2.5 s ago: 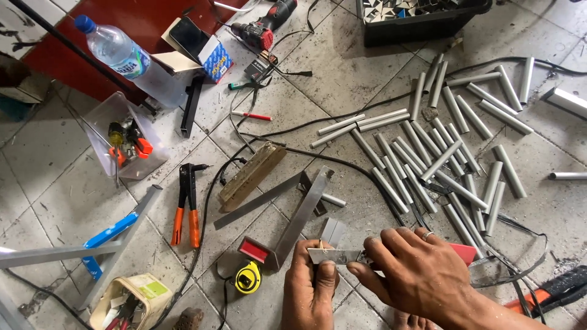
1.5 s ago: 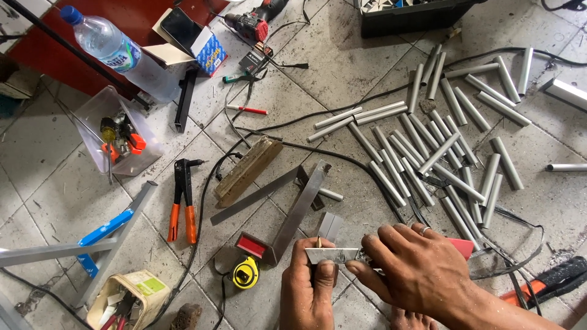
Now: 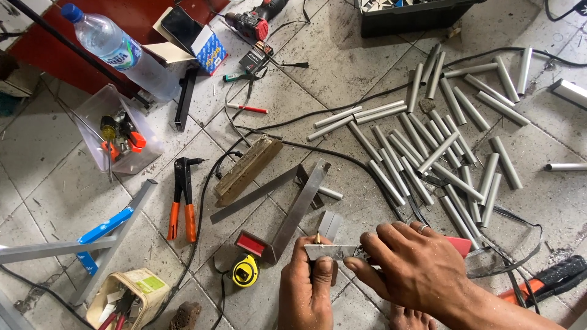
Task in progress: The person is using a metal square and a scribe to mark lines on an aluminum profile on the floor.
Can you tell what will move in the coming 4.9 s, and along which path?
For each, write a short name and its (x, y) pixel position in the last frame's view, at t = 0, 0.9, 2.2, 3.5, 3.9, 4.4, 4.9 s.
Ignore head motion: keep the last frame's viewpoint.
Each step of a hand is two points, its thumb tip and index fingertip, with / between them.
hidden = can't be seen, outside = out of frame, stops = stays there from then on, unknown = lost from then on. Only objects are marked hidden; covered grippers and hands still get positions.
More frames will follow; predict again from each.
dark green pencil: (317, 244) (317, 249) (314, 254) stops
left hand: (325, 256)/(335, 253) (324, 252)/(324, 254) (328, 242)/(326, 254) (328, 243)/(329, 249) stops
right hand: (346, 262)/(373, 251) (343, 257)/(374, 245) (347, 247)/(374, 239) (346, 247)/(377, 241) (347, 249)/(375, 241) stops

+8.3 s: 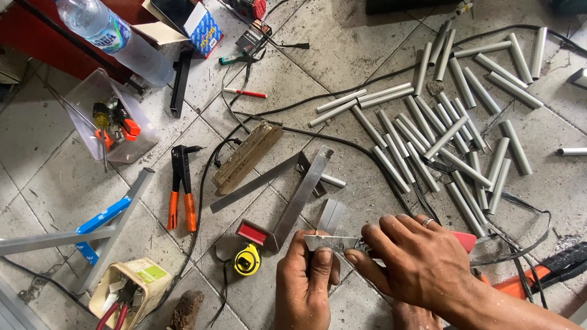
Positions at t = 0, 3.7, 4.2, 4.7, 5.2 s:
red utility knife: (393, 243) hidden hidden (374, 190) (369, 227)
dark green pencil: (312, 255) hidden hidden hidden (324, 216)

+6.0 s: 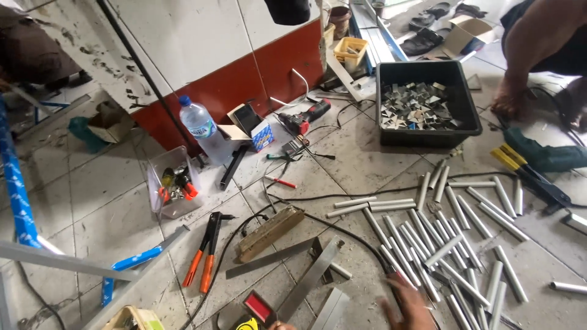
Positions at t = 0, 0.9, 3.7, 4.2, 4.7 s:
red utility knife: (401, 282) (377, 279) stops
dark green pencil: (312, 258) (373, 290) hidden hidden hidden
metal try square with red handle: (305, 286) (305, 286) hidden hidden (385, 256)
flat aluminum profile: (330, 312) outside hidden hidden outside
right hand: (380, 301)/(384, 281) (361, 289)/(364, 298) unknown

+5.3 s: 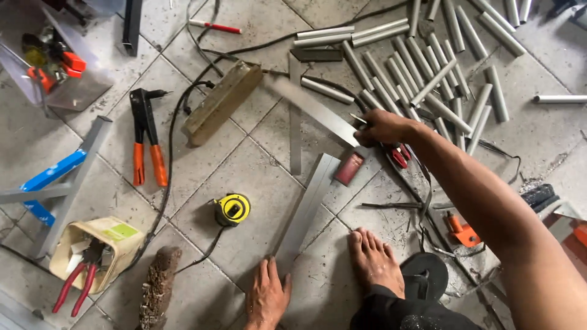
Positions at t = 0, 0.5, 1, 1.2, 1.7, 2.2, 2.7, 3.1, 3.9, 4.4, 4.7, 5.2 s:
dark green pencil: (361, 122) (358, 130) (346, 136) (344, 136) (350, 119) (344, 158) (337, 199) (338, 203) (342, 201) (360, 185) (368, 194) (350, 190)
metal try square with red handle: (330, 124) (323, 134) (307, 136) (307, 135) (308, 119) (316, 117) (293, 187) (272, 194) (277, 189) stops
flat aluminum profile: (295, 234) (295, 238) (296, 236) (298, 235) (305, 216) (324, 164) (295, 221) (291, 220) (287, 227) stops
left hand: (289, 276)/(272, 259) (289, 276)/(272, 258) (292, 270)/(275, 253) (293, 266)/(278, 250) (300, 252)/(286, 238) (287, 211)/(271, 204) (294, 243)/(278, 220) (318, 234)/(298, 205) (319, 232)/(303, 202) stops
right hand: (358, 137)/(361, 141) (353, 145)/(355, 147) (341, 150)/(347, 154) (340, 150)/(346, 153) (348, 135)/(356, 136) (351, 131)/(354, 135) (329, 205)/(334, 208) (321, 218)/(322, 209) (324, 212)/(324, 207) (357, 193)/(356, 167) (366, 182)/(353, 166) (329, 195)/(330, 189)

